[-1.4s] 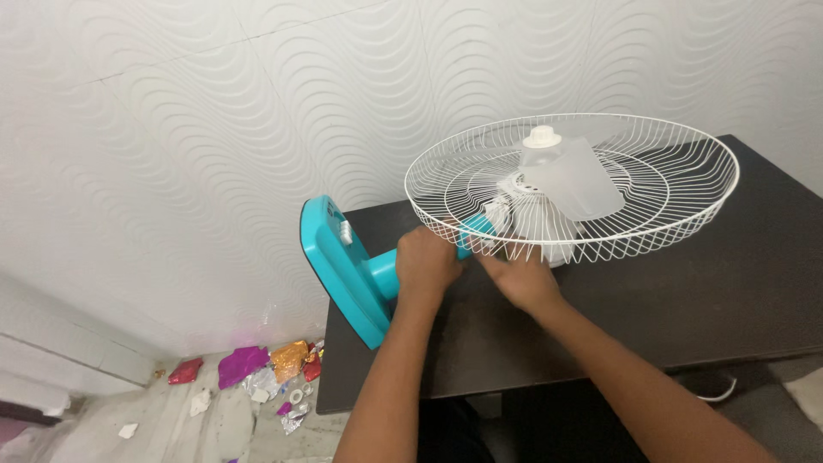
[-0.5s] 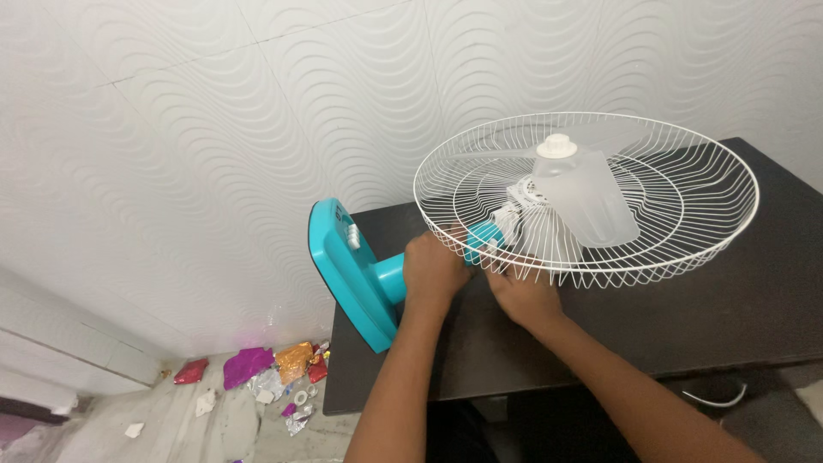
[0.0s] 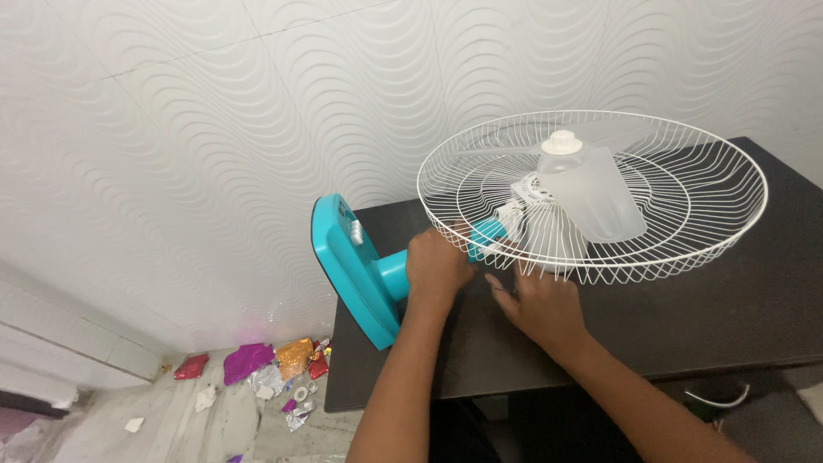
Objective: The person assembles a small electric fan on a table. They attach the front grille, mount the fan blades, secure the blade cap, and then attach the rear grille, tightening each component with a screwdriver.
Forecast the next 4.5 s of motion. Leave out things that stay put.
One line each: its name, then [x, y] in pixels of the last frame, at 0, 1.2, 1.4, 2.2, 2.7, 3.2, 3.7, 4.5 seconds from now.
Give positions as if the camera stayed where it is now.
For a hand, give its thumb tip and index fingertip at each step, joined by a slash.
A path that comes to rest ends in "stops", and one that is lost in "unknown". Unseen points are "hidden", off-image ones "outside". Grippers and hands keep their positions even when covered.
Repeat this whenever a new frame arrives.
left hand: [471, 262]/[465, 238] [483, 254]/[468, 237] [478, 248]/[468, 233] [466, 249]/[465, 240] [466, 252]/[466, 241] [498, 267]/[482, 237] [495, 271]/[484, 245] [494, 272]/[500, 244]
right hand: [490, 281]/[522, 276] [486, 281]/[515, 273] [492, 281]/[505, 265] [492, 251]/[488, 262] [502, 280]/[501, 258] [515, 271]/[518, 251] [505, 275]/[512, 252] [505, 282]/[512, 258]

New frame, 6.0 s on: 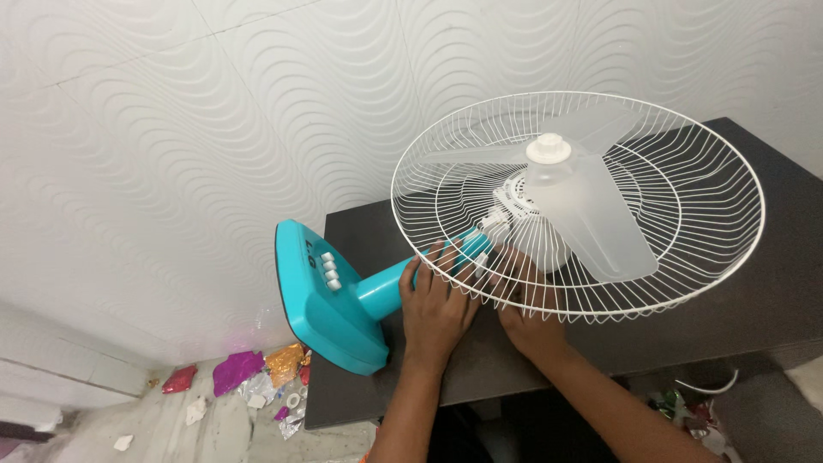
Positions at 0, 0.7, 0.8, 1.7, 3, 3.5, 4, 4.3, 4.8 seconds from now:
left hand: [482, 283]/[471, 253] [477, 287]/[478, 256] [477, 284]/[475, 254] [482, 289]/[471, 257] [445, 290]/[480, 278] [465, 275]/[502, 261] [477, 265]/[489, 279] [494, 272]/[477, 272] [470, 269]/[499, 283]
right hand: [495, 282]/[502, 253] [494, 286]/[494, 267] [502, 281]/[496, 259] [507, 284]/[502, 263] [764, 257]/[769, 268] [752, 210]/[769, 209] [756, 220]/[773, 219] [752, 224]/[765, 222] [755, 227]/[771, 222]

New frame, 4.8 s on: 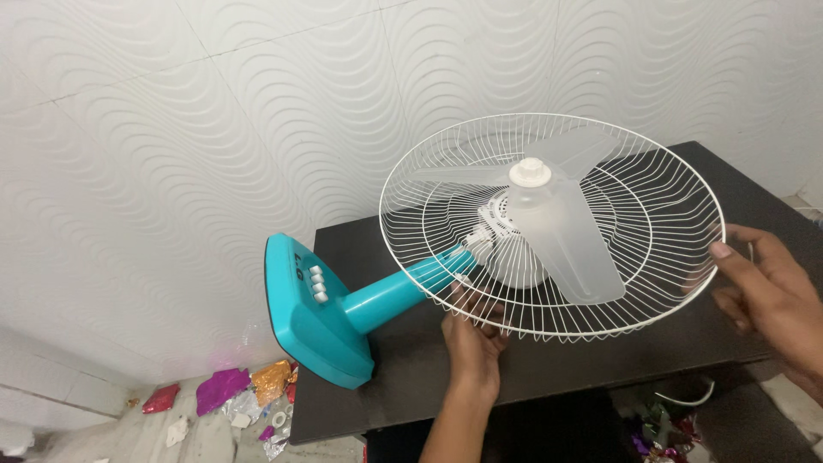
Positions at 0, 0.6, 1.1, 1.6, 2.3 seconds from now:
left hand: [456, 287]/[484, 301] [464, 279]/[462, 277] [484, 316]/[479, 281] [474, 296]/[478, 314] [452, 290]/[460, 294]

